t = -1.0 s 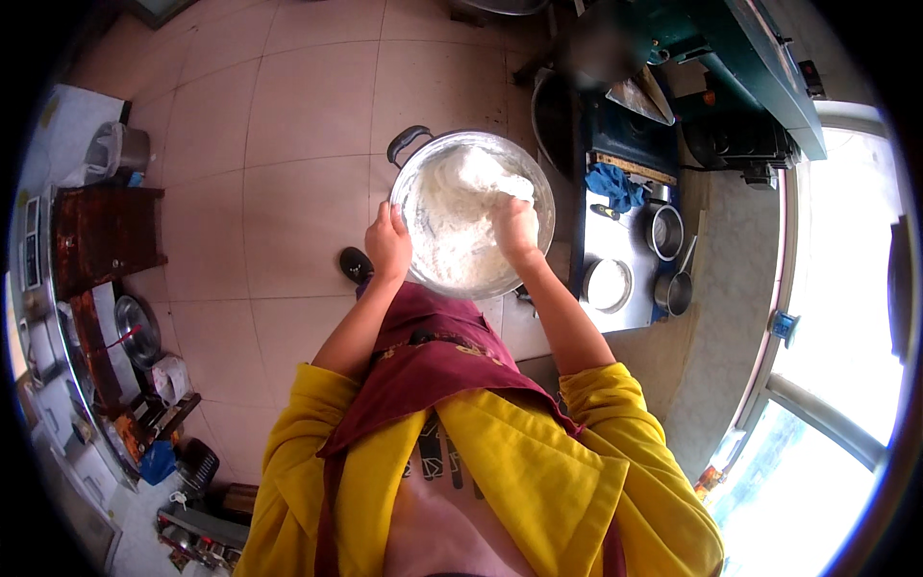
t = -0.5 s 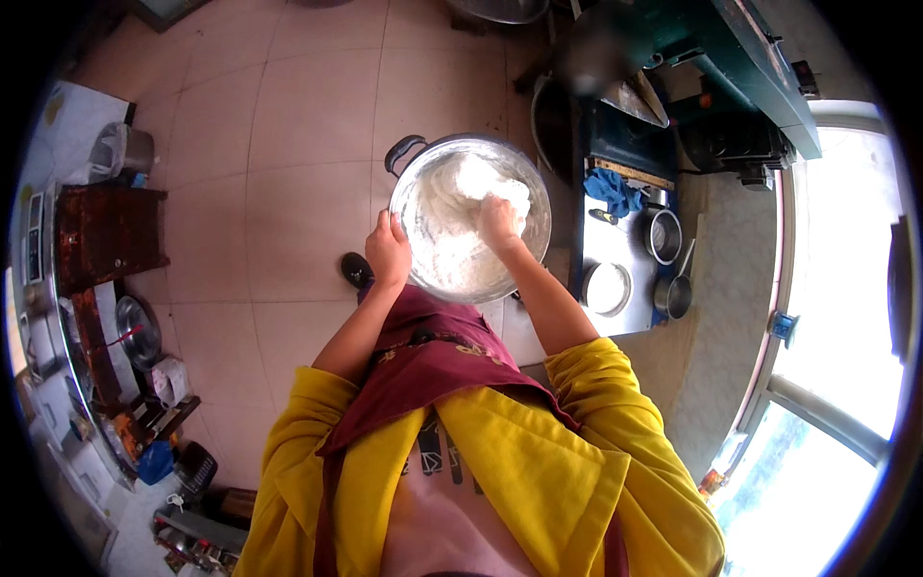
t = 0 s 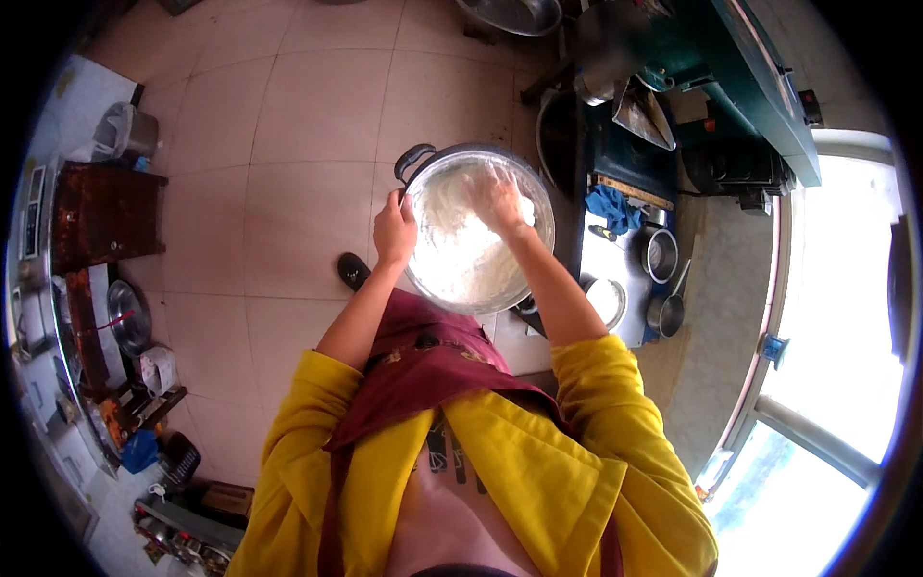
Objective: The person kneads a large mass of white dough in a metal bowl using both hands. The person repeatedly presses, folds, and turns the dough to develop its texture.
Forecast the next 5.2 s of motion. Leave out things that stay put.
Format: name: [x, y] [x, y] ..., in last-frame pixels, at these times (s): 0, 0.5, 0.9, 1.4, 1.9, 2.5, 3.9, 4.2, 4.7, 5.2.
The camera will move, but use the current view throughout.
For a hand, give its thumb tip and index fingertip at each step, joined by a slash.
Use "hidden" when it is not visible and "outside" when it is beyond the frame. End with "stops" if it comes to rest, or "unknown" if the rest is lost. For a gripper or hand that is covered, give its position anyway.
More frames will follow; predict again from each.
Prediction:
white dough: [500, 202] [498, 239] [484, 212] [490, 215] [501, 233] [480, 248] [481, 252] [479, 254] [467, 238] [474, 256]
metal mixing bowl: [475, 231] [473, 235] [475, 236] [474, 236] [494, 239] [482, 240] [476, 240] [475, 247] [473, 252] [473, 239]
black two-handled pot: [472, 225] [472, 225] [472, 225] [472, 225] [490, 231] [473, 225] stops
left hand: [409, 197]/[404, 194] [414, 213]/[413, 211] [421, 215]/[415, 207] [415, 215]/[411, 209] [440, 223]/[430, 205] [476, 228]/[472, 227] [470, 237]/[462, 244] [465, 239]/[462, 236] [457, 213]/[451, 225] [467, 211]/[455, 226]
right hand: [463, 186]/[474, 168] [451, 230]/[470, 201] [451, 198]/[459, 187] [441, 189]/[454, 175] [468, 217]/[472, 215] [475, 234]/[480, 234] [472, 248]/[473, 235] [468, 252]/[471, 241] [470, 213]/[471, 216] [463, 236]/[467, 232]

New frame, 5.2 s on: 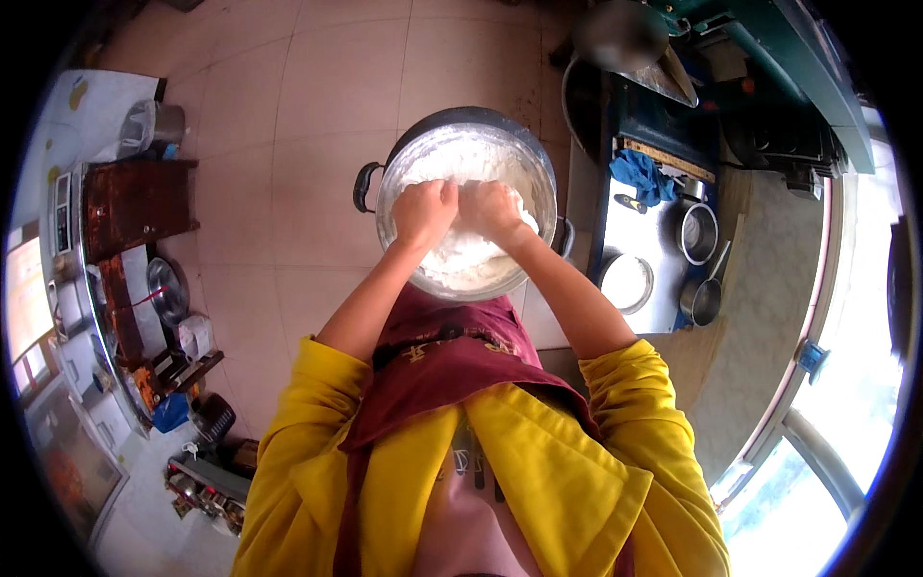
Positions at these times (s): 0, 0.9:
right hand: [458, 209]/[465, 204] [458, 187]/[463, 191]

